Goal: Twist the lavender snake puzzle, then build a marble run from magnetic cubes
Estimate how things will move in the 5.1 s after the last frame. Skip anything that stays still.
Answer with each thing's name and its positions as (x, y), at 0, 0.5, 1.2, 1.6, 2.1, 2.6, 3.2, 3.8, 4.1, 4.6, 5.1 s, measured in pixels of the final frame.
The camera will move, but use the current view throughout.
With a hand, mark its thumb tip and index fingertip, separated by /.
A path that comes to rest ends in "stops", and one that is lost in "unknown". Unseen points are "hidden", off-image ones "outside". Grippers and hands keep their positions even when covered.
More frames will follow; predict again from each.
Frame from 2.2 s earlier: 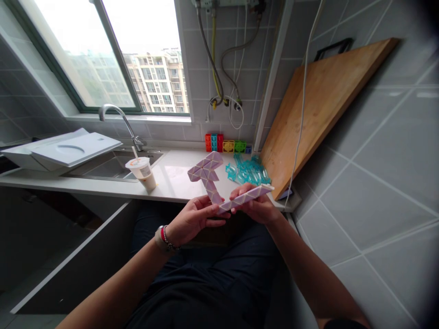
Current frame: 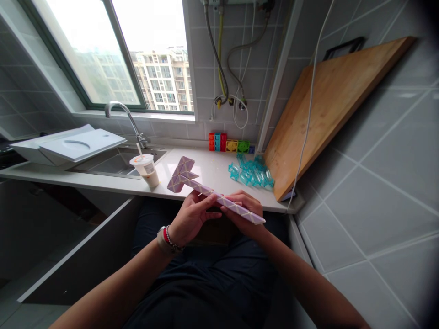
lavender snake puzzle: (208, 193) (203, 190) (210, 194) (203, 193) (205, 190) (202, 189) (214, 191) (202, 186) stops
left hand: (217, 197)/(215, 194) (213, 195)/(215, 195) (216, 201)/(220, 200) (226, 207)/(219, 201) (222, 202)/(218, 200) (223, 204)/(214, 199) (228, 222)/(227, 210) (220, 200)/(217, 195) (210, 190)/(211, 186) (213, 191)/(214, 189) (205, 183)/(209, 185)
right hand: (223, 211)/(225, 202) (230, 206)/(228, 195) (239, 208)/(230, 192) (227, 192)/(225, 201) (230, 204)/(230, 207) (222, 208)/(235, 214) (224, 216)/(231, 212) (224, 208)/(225, 207) (226, 202)/(227, 204) (227, 201)/(221, 203) (226, 212)/(221, 199)

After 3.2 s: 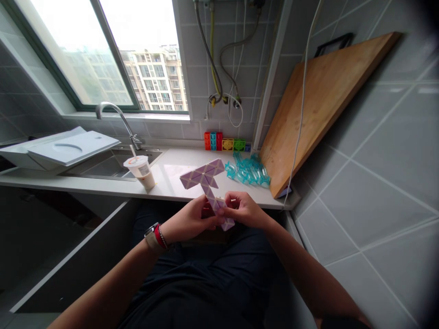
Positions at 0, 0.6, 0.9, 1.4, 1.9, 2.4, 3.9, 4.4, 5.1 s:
lavender snake puzzle: (209, 191) (197, 186) (196, 186) (199, 186) (198, 184) (198, 187) (179, 198) (179, 194) (187, 189)
left hand: (224, 221)/(224, 210) (216, 200)/(213, 195) (205, 190)/(206, 186) (209, 191)/(210, 189) (200, 183)/(204, 185) (201, 180)/(200, 186) (219, 192)/(211, 191) (218, 194)/(210, 193) (215, 184)/(214, 189)
right hand: (220, 216)/(227, 211) (220, 207)/(222, 206) (222, 202)/(223, 203) (223, 201)/(217, 202) (222, 211)/(217, 198) (225, 208)/(223, 204) (224, 197)/(225, 189) (222, 200)/(220, 199) (225, 200)/(223, 191)

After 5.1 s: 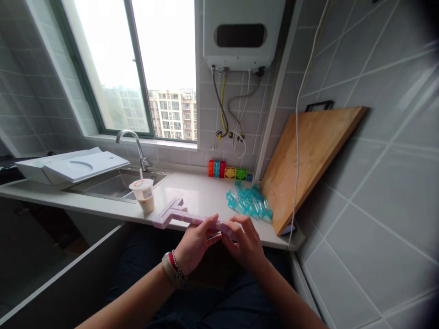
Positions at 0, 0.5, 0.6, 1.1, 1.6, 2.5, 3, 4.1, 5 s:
lavender snake puzzle: (190, 218) (189, 219) (191, 220) (199, 224) (202, 226) (222, 227) (225, 226) (217, 227) (216, 225)
left hand: (218, 215)/(217, 219) (217, 222)/(217, 219) (220, 225)/(219, 221) (225, 229)/(224, 231) (220, 227)/(225, 223) (216, 222)/(219, 217) (226, 225)/(225, 217) (216, 220)/(218, 223) (226, 232)/(221, 222)
right hand: (227, 232)/(226, 223) (239, 227)/(226, 239) (238, 226)/(229, 232) (227, 243)/(230, 231) (253, 218)/(233, 218) (228, 236)/(229, 228) (234, 231)/(234, 225) (225, 242)/(225, 229) (229, 231)/(236, 247)

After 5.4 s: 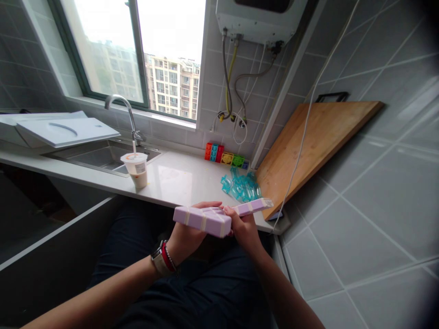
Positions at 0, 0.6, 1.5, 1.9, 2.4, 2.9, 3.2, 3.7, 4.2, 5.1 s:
lavender snake puzzle: (214, 218) (211, 204) (211, 197) (212, 200) (217, 202) (220, 204) (219, 204) (222, 204) (220, 204) (220, 213)
left hand: (222, 220)/(221, 206) (215, 203)/(218, 210) (224, 225)/(219, 213) (224, 226)/(223, 216) (222, 217)/(223, 213) (223, 221)/(217, 222) (220, 223)/(214, 223) (223, 222)/(217, 223) (224, 225)/(218, 214) (224, 231)/(222, 227)
right hand: (227, 207)/(226, 226) (225, 211)/(227, 207) (219, 213)/(225, 218) (222, 214)/(215, 204) (228, 207)/(230, 198) (226, 215)/(232, 202) (224, 220)/(229, 201) (225, 219)/(230, 204) (223, 218)/(232, 206) (228, 222)/(226, 218)

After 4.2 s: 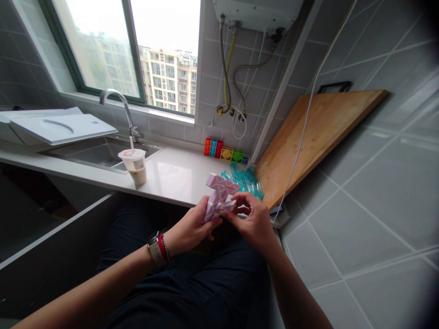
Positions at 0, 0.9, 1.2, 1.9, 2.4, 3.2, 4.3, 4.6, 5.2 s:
lavender snake puzzle: (219, 198) (219, 207) (216, 207) (211, 195) (212, 196) (211, 195) (214, 196) (213, 195) (210, 196)
left hand: (223, 220)/(218, 208) (223, 225)/(221, 221) (218, 217)/(220, 223) (214, 212)/(218, 214) (221, 208)/(219, 214) (220, 202)/(218, 209) (224, 219)/(224, 221) (221, 219)/(222, 222) (213, 217)/(218, 224)
right hand: (222, 212)/(231, 201) (227, 216)/(225, 212) (224, 218)/(221, 207) (227, 220)/(231, 202) (224, 213)/(219, 211) (223, 212)/(218, 210) (229, 204)/(227, 201) (228, 206)/(224, 202) (227, 205)/(221, 214)

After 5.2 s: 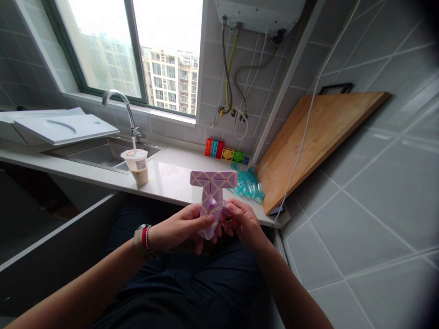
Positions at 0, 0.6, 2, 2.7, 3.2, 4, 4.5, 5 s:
lavender snake puzzle: (213, 196) (218, 191) (213, 204) (216, 219) (222, 220) (233, 227) (232, 233) (220, 220)
left hand: (216, 217)/(221, 225) (220, 210)/(219, 191) (204, 192)/(208, 179) (215, 202)/(215, 199) (222, 218)/(223, 204) (231, 226)/(228, 198) (223, 211)/(224, 198) (219, 209)/(221, 192)
right hand: (229, 205)/(223, 214) (226, 205)/(224, 215) (215, 214)/(213, 208) (228, 201)/(220, 199) (230, 206)/(227, 199) (234, 218)/(238, 216) (236, 203)/(240, 212) (233, 201)/(231, 206)

